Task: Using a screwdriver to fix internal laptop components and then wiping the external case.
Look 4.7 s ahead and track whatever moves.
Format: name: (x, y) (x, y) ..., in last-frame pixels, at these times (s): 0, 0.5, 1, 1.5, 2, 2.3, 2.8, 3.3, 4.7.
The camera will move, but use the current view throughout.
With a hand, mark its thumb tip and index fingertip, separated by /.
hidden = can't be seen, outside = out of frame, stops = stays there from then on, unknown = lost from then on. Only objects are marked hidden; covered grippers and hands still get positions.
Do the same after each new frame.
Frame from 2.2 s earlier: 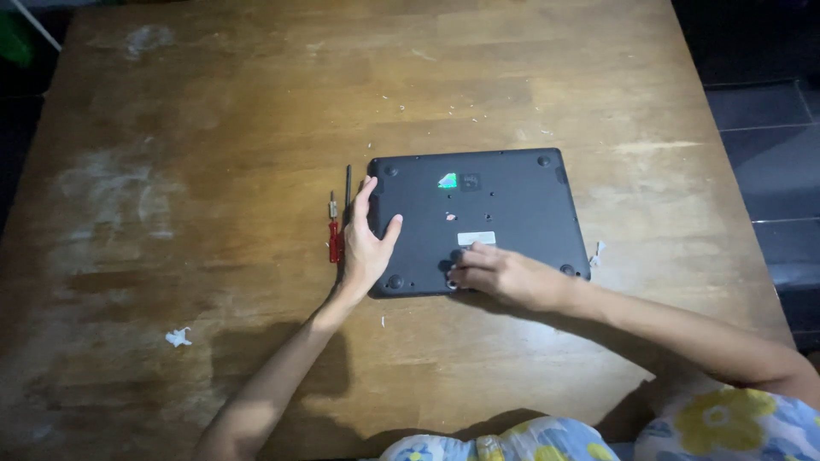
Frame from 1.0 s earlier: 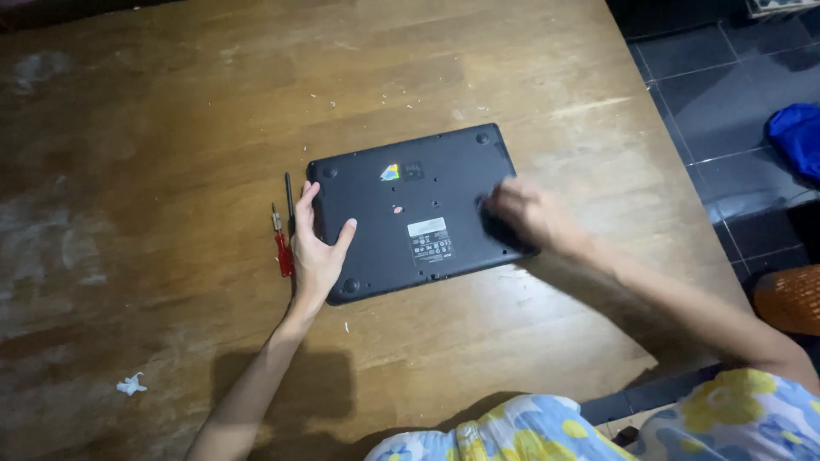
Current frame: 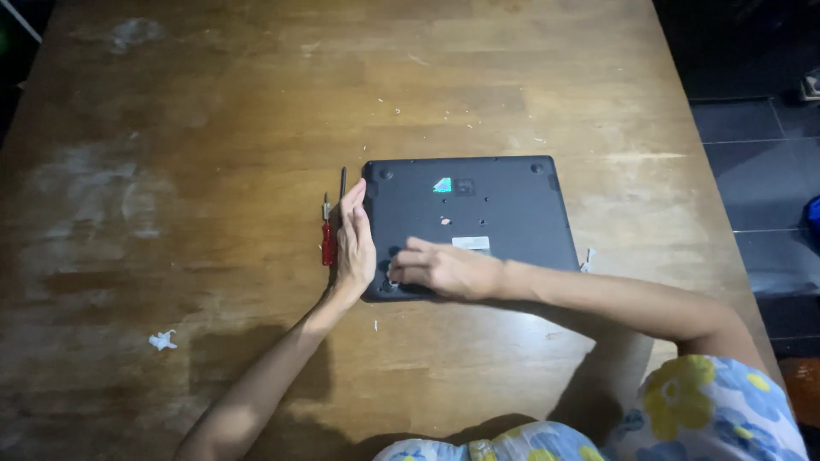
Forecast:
purple laptop with black underside: (466, 227) (466, 227) (466, 227) (466, 227) (466, 227) (466, 227) (466, 227) (474, 227) (512, 217)
small crumpled white wipe: (393, 277) (414, 274) (433, 272) (443, 177) (519, 165) (438, 244) (545, 204) (568, 190) (651, 233)
left hand: (353, 207)/(360, 181) (336, 209)/(353, 176) (397, 218)/(362, 181) (407, 222)/(374, 181) (406, 224)/(380, 181) (408, 217)/(383, 177) (406, 218)/(380, 179) (401, 229)/(379, 172) (380, 230)/(371, 209)
right hand: (401, 285)/(400, 284) (376, 264)/(375, 268) (435, 297)/(430, 284) (445, 167)/(442, 167) (523, 170)/(524, 171) (441, 261)/(438, 256) (555, 213)/(547, 212) (571, 197)/(570, 186) (612, 230)/(622, 197)

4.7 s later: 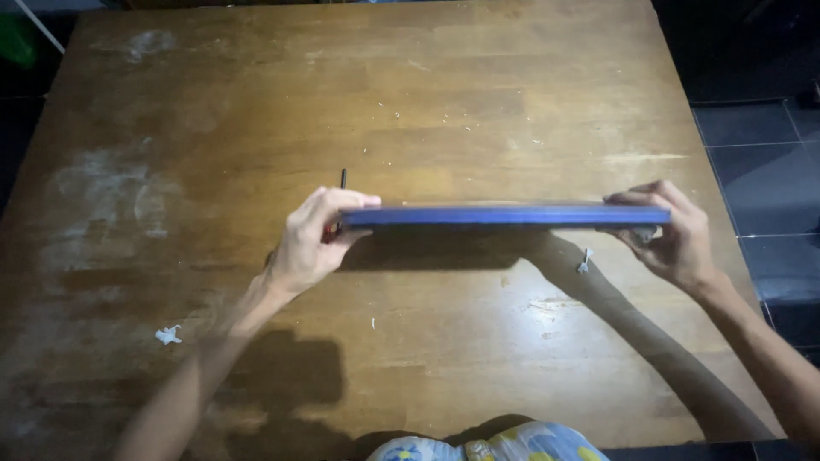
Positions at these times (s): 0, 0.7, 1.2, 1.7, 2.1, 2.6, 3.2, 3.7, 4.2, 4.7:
purple laptop with black underside: (505, 218) (472, 232) stops
small crumpled white wipe: (644, 233) (567, 245) hidden hidden hidden hidden (371, 274) (358, 249) hidden hidden
left hand: (373, 229)/(363, 208) (379, 263)/(390, 267) (365, 253)/(383, 264) (374, 251)/(376, 213) (354, 257)/(342, 209) (354, 258)/(341, 209) (354, 258)/(343, 210) (351, 267)/(340, 210) (350, 268)/(326, 212) (351, 257)/(321, 213)
right hand: (606, 230)/(615, 197) (570, 261)/(561, 252) (580, 249)/(566, 242) (433, 308)/(403, 276) (394, 267)/(354, 242) (396, 255)/(383, 254) (387, 298)/(374, 292) (371, 273)/(363, 268) (366, 262)/(361, 263) (373, 276)/(364, 274)

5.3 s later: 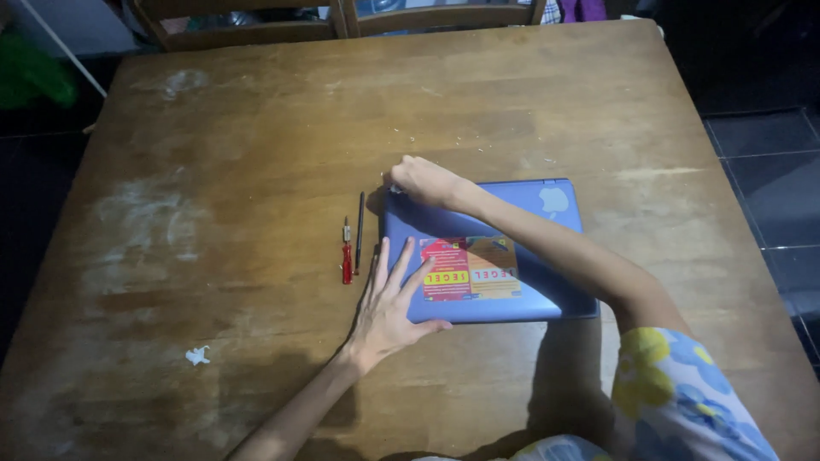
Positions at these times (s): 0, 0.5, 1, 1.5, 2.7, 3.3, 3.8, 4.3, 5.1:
small crumpled white wipe: (393, 187) (439, 188) (441, 188) (448, 187) (494, 183) (477, 186) (471, 185) (517, 182) (593, 261)
right hand: (404, 183)/(400, 188) (435, 185)/(429, 185) (449, 192)/(446, 193) (455, 187)/(452, 192) (499, 180)/(496, 188) (485, 186)/(476, 189) (479, 184)/(473, 191) (524, 180)/(518, 186) (590, 263)/(591, 262)

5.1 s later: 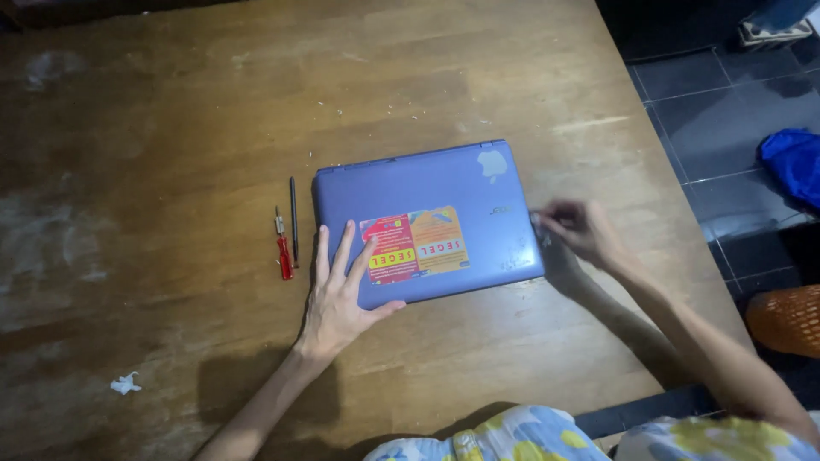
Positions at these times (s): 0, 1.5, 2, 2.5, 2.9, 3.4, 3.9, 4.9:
small crumpled white wipe: (537, 220) (462, 277) (393, 211) (373, 249) (356, 281) (393, 299) (369, 300) (404, 285)
left hand: (405, 306)/(375, 239) (405, 306)/(375, 239) (398, 312)/(342, 229) (374, 323)/(303, 228) (309, 271)/(279, 229) (352, 232)/(312, 185) stops
right hand: (534, 222)/(535, 221) (458, 310)/(457, 305) (392, 236)/(398, 236) (343, 196)/(348, 197) (368, 309)/(361, 302) (404, 322)/(408, 318) (368, 333)/(373, 331) (409, 310)/(413, 306)

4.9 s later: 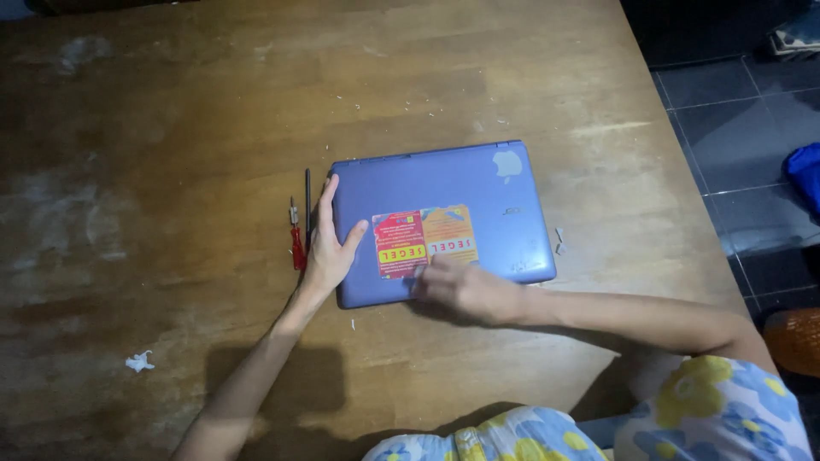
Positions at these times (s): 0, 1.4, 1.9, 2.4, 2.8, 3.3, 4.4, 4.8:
purple laptop with black underside: (441, 223) (441, 223) (441, 223) (441, 223) (441, 221) (446, 171) (434, 213) (433, 213)
small crumpled white wipe: (414, 279) hidden (447, 248) (502, 257) (530, 170) (595, 127) (529, 219) (531, 225)
left hand: (364, 220)/(334, 173) (342, 213)/(321, 180) (347, 216)/(327, 173) (350, 243)/(321, 187) (353, 226)/(327, 200) (333, 185)/(325, 166) (337, 240)/(365, 233) (333, 241)/(364, 231)
right hand: (418, 304)/(422, 300) (424, 210)/(417, 202) (460, 279)/(457, 261) (496, 287)/(500, 274) (523, 169)/(532, 155) (566, 143)/(558, 122) (541, 253)/(531, 227) (551, 237)/(538, 230)

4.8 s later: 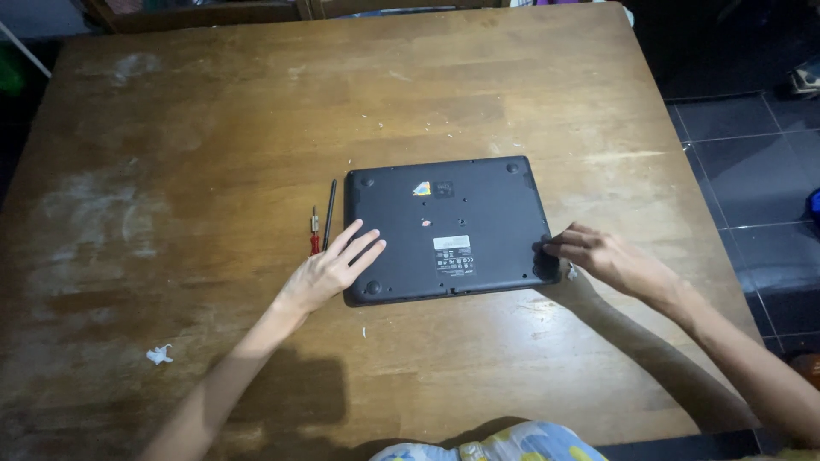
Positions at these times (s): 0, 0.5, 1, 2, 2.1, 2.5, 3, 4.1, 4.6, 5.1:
small crumpled white wipe: (543, 246) (455, 241) (400, 227) (362, 218) (379, 253) (437, 214) (504, 214) (396, 265) (355, 250) (440, 163)
left hand: (351, 251)/(381, 242) (361, 263)/(383, 251) (427, 301)/(442, 290) (414, 291)/(441, 285) (415, 293)/(441, 288) (426, 299)/(442, 287) stops
right hand: (563, 258)/(550, 251) (470, 304)/(454, 260) (412, 238)/(403, 237) (373, 228)/(360, 224) (396, 271)/(375, 266) (446, 223)/(441, 226) (501, 231)/(498, 229) (401, 272)/(410, 274) (363, 259)/(365, 258) (435, 165)/(435, 163)

